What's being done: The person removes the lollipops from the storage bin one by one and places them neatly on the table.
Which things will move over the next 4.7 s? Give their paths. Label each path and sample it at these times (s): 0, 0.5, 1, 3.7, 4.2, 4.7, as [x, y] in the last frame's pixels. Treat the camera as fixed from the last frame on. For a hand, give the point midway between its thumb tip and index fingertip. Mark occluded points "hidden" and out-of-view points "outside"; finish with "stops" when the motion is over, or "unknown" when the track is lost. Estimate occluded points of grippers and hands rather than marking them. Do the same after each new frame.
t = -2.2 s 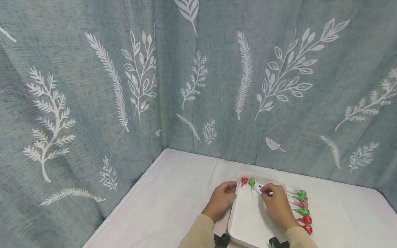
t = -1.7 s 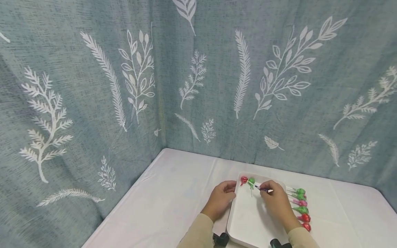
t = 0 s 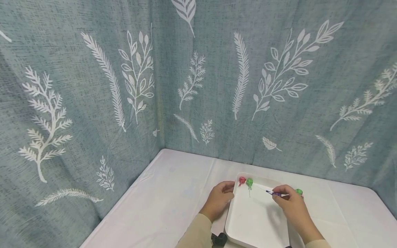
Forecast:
purple lollipop: [276, 194] [281, 202] [296, 209] hidden hidden [304, 232]
right hand: [263, 191] [267, 198] [282, 203] unknown

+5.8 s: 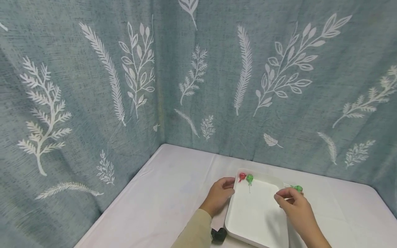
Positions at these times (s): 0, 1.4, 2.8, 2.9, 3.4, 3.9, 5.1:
green lollipop: [250, 180] [249, 178] [249, 186] [249, 186] [251, 183] [259, 184] [287, 199]
right hand: [265, 192] [242, 172] [238, 185] [238, 184] [240, 181] [247, 183] [274, 194]

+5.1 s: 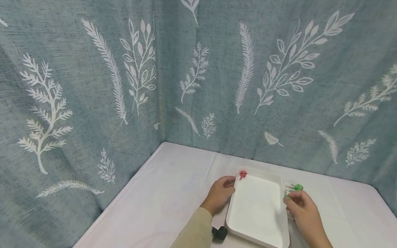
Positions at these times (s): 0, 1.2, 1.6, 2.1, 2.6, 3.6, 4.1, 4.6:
green lollipop: [287, 198] [291, 215] [298, 219] [309, 225] [312, 230] [303, 236] stops
right hand: [275, 192] [278, 210] [284, 214] [295, 221] [296, 227] [296, 228] unknown

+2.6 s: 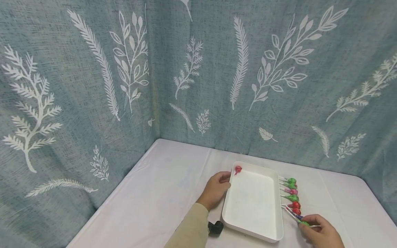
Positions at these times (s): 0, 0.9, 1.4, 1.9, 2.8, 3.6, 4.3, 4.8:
green lollipop: [304, 223] [296, 229] stops

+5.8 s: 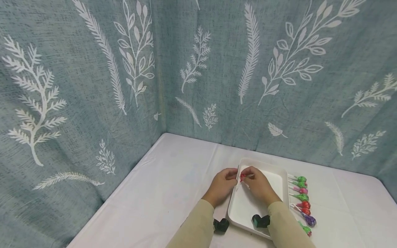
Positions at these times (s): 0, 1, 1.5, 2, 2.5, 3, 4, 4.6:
red lollipop: [243, 177] [251, 173] [261, 179] [277, 191] [288, 201] [297, 214] [297, 219] [322, 217]
right hand: [234, 175] [241, 170] [251, 174] [265, 187] [276, 196] [285, 207] [284, 211] [307, 209]

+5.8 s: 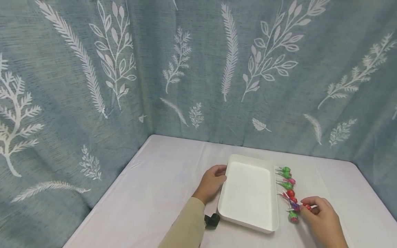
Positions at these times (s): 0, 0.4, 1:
red lollipop: [306, 206] [293, 213] [290, 233]
right hand: [290, 200] [282, 206] [279, 215]

